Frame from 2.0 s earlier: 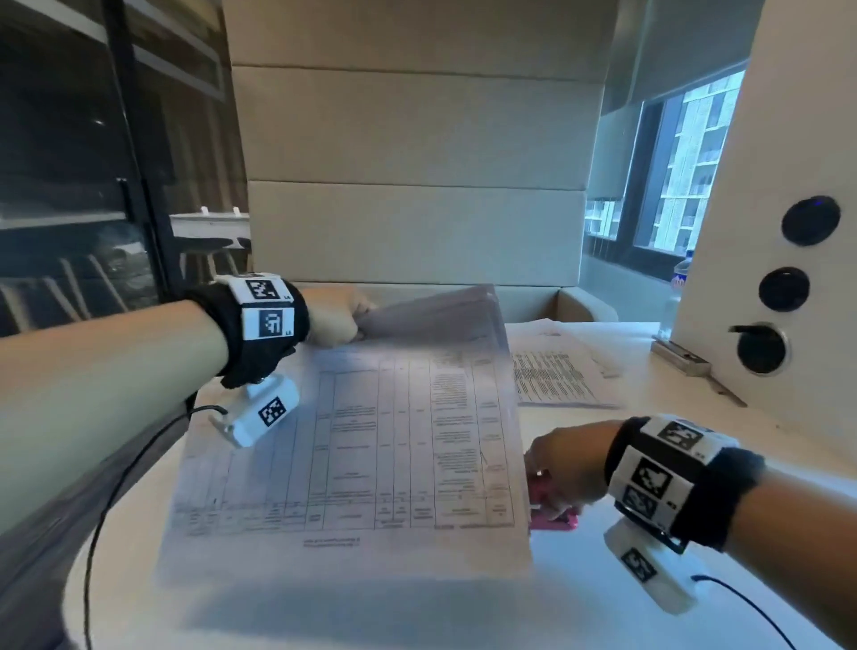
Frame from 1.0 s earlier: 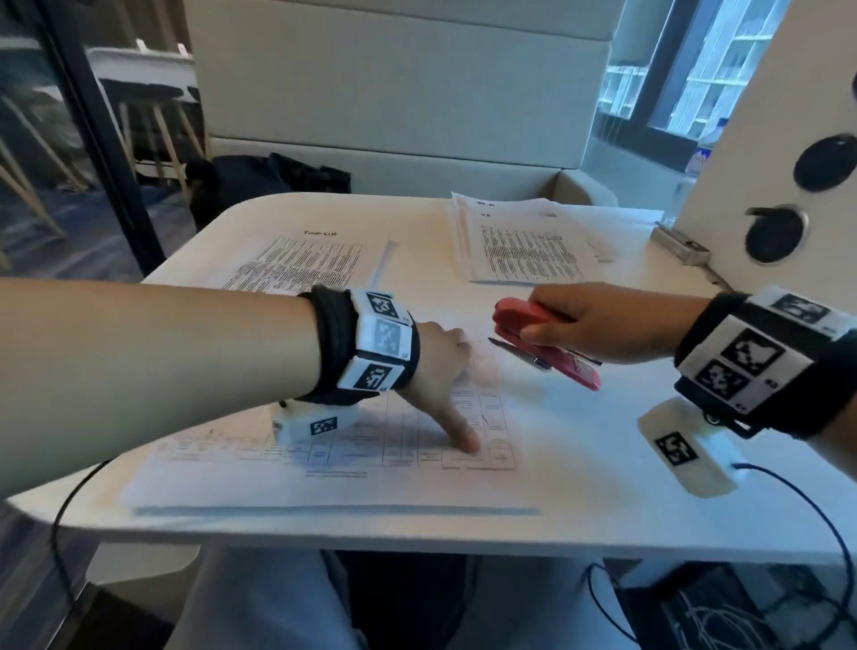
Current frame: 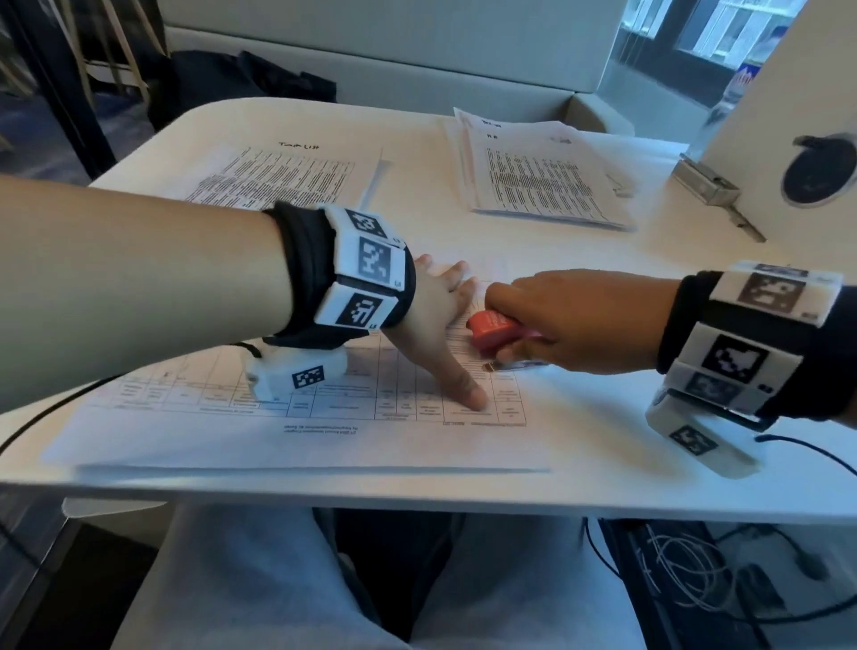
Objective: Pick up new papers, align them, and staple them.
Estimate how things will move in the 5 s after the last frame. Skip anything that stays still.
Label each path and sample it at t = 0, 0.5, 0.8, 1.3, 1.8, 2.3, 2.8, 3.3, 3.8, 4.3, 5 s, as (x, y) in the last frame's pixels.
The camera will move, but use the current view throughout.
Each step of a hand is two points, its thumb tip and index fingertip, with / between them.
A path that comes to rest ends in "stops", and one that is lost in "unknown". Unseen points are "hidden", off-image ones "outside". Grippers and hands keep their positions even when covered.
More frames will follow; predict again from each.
papers printed with a table grid: (362, 382) (362, 385) (363, 387) (364, 387) (364, 384) (366, 387) (364, 385) (362, 381) (426, 347) stops
red stapler: (502, 334) (485, 343) (498, 331) (489, 351) (492, 332) (542, 337) (549, 340) (534, 321) (531, 331) stops
left hand: (488, 402)/(474, 272) (488, 404)/(481, 299) (489, 402)/(480, 278) (492, 402)/(482, 312) (487, 405)/(492, 293) (487, 401)/(474, 274) (472, 404)/(475, 268) (478, 401)/(478, 268) (507, 374)/(509, 327) (500, 373)/(495, 367) (459, 330)/(441, 342)
right hand: (493, 357)/(507, 324) (505, 321)/(468, 299) (501, 364)/(510, 333) (488, 320)/(495, 321) (477, 364)/(479, 321) (472, 350)/(480, 329) (467, 344)/(506, 325) (488, 348)/(507, 300) (505, 388)/(494, 325) (507, 393)/(500, 325) (509, 395)/(518, 327)

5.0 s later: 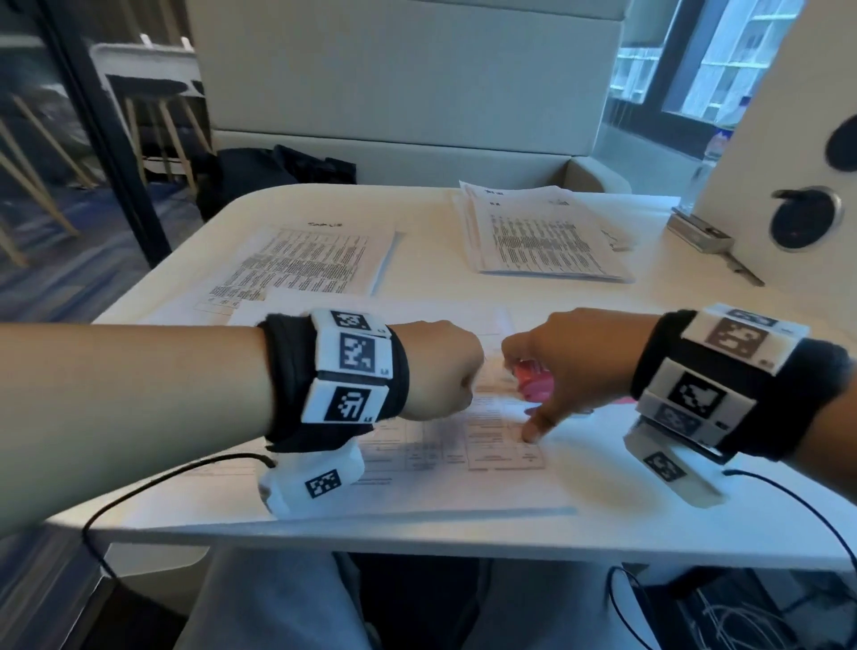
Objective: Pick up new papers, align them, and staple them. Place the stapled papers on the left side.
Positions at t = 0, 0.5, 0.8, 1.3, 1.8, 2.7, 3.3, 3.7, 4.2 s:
papers printed with a table grid: (378, 442) (378, 442) (378, 442) (378, 442) (378, 442) (378, 442) (379, 421) (385, 429) (382, 428)
red stapler: (536, 383) hidden hidden hidden hidden hidden (560, 360) (526, 362) (496, 356)

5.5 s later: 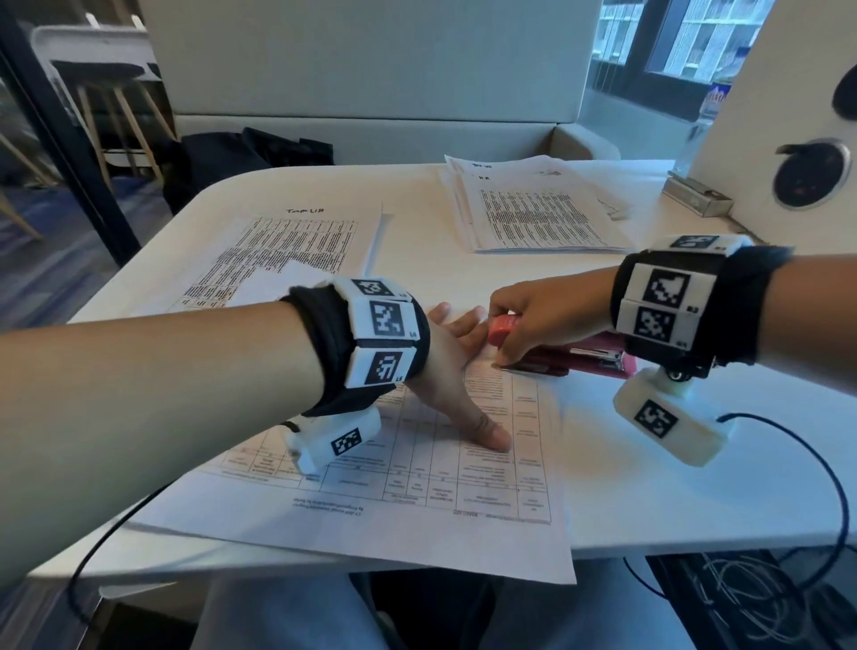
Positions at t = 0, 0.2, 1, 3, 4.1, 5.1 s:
papers printed with a table grid: (388, 436) (390, 439) (386, 431) (414, 417) stops
left hand: (506, 446)/(495, 317) (505, 446)/(492, 314) (486, 452)/(490, 312) unknown
right hand: (495, 359)/(497, 337) (501, 353)/(501, 338) (515, 416)/(505, 331) unknown

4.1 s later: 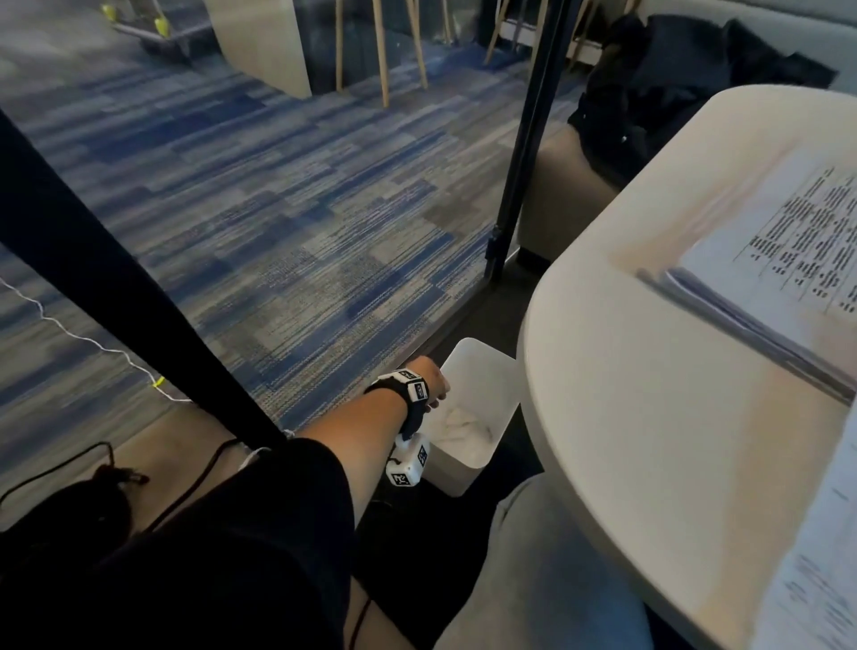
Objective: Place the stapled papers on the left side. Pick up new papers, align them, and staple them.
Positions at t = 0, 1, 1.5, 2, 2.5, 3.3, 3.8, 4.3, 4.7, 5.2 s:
papers printed with a table grid: (820, 563) (820, 563) (820, 563) (784, 528) outside outside outside outside outside outside

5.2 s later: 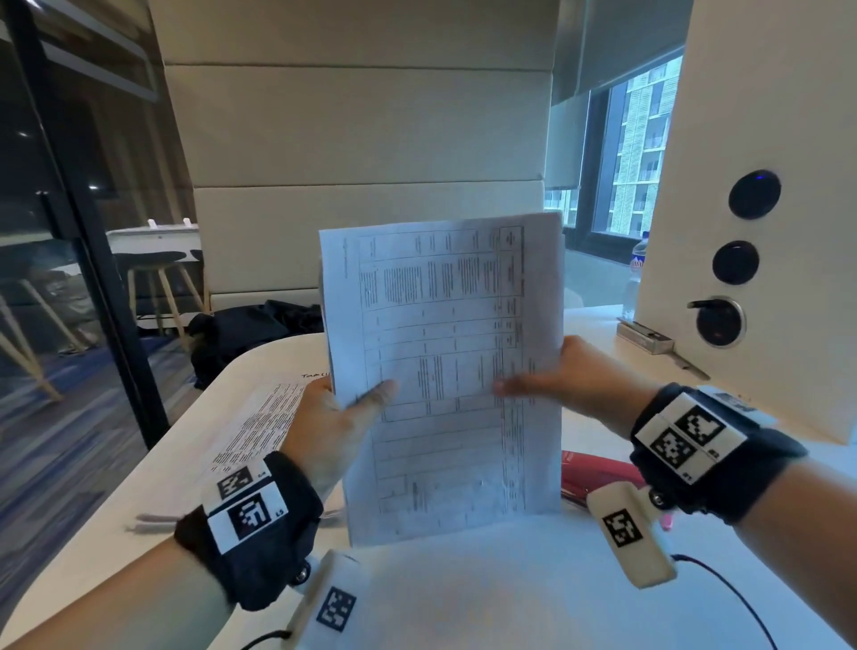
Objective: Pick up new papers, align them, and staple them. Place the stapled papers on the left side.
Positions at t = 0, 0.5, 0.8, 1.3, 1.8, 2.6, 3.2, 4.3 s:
papers printed with a table grid: (445, 375) (439, 392) (452, 393) (493, 406) (494, 411) (494, 422) (482, 428) (281, 435)
red stapler: (600, 478) (597, 433) (621, 257) (518, 178) (520, 186) (491, 200) (534, 205) (485, 521)
left hand: (395, 379)/(398, 360) (384, 377)/(386, 367) (388, 364)/(406, 371) (439, 372)/(414, 413) (439, 370)/(429, 416) (444, 371)/(424, 407) (412, 380)/(428, 391) (271, 434)/(253, 359)
right hand: (491, 392)/(495, 364) (567, 424)/(582, 433) (607, 230)/(603, 237) (506, 138)/(510, 150) (510, 134)/(505, 152) (472, 147)/(467, 192) (527, 139)/(517, 173) (483, 571)/(462, 523)

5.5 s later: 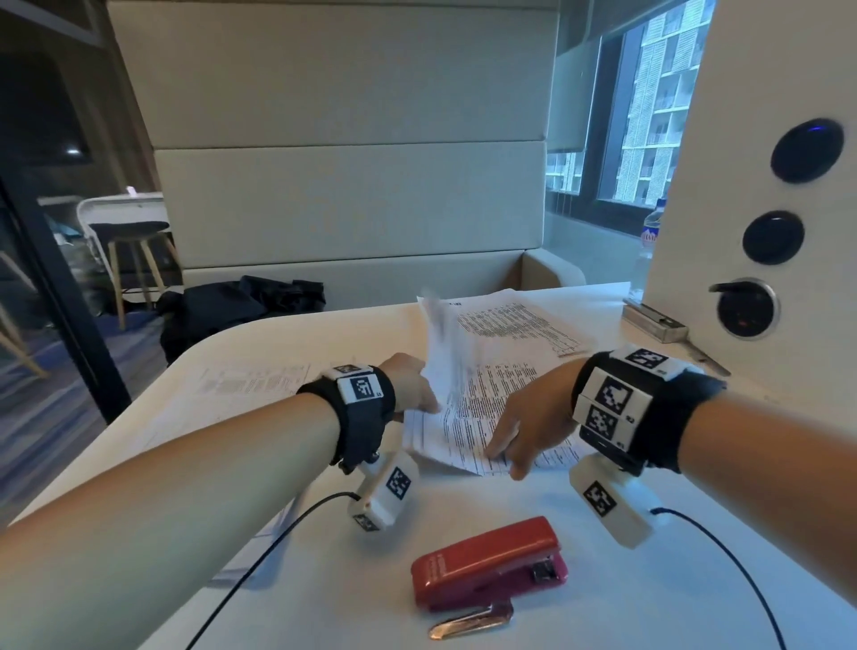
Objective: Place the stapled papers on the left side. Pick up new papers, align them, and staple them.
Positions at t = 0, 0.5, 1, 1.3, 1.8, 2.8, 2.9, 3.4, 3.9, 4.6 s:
red stapler: (487, 566) (487, 566) (487, 566) (487, 566) (487, 566) (577, 514) (549, 473) (490, 572) (487, 583) (468, 589)
text papers headed H.R.: (493, 382) (494, 367) (468, 354) (448, 283) (184, 445) outside outside outside outside outside
left hand: (443, 412)/(431, 384) (424, 408)/(427, 392) (359, 335)/(371, 335) (382, 229)/(370, 236) (205, 191)/(270, 220) (433, 592)/(441, 475) outside/(447, 532) outside/(446, 497) outside/(453, 501) outside/(450, 505)
right hand: (505, 472)/(483, 448) (512, 496)/(487, 467) (539, 274)/(558, 249) (541, 227)/(582, 255) (483, 403)/(469, 380) (566, 525)/(579, 519) (553, 490)/(562, 486) (488, 613)/(500, 574) (490, 614)/(464, 594) (470, 632)/(467, 589)

